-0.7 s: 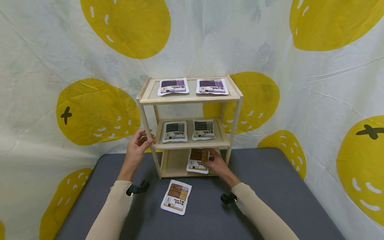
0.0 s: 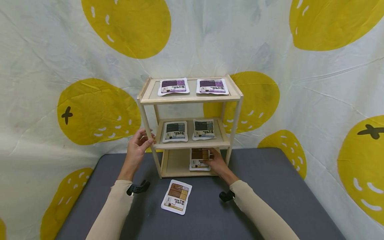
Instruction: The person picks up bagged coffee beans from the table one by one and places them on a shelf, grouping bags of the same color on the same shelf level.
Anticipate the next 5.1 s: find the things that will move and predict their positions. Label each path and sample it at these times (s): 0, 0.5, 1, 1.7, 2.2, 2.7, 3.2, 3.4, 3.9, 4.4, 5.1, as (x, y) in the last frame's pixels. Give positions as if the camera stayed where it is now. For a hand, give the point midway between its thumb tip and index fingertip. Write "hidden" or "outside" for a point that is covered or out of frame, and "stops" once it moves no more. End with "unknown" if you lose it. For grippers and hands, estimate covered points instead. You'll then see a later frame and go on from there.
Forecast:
right hand: (208, 155) (210, 155) (211, 155) (207, 158) (202, 165) (195, 174) (189, 183) (188, 184) (185, 191) (185, 192) (187, 193)

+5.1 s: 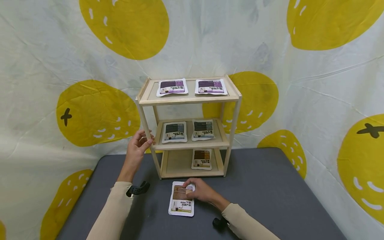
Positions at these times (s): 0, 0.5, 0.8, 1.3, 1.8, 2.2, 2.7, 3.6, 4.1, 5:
brown and orange coffee bag: (182, 199) (183, 198) (182, 200) (182, 198) (180, 200) (180, 200) (182, 187) (180, 169) (180, 164) (178, 161)
right hand: (186, 194) (186, 193) (187, 195) (187, 195) (185, 197) (186, 197) (188, 184) (187, 168) (186, 163) (184, 158)

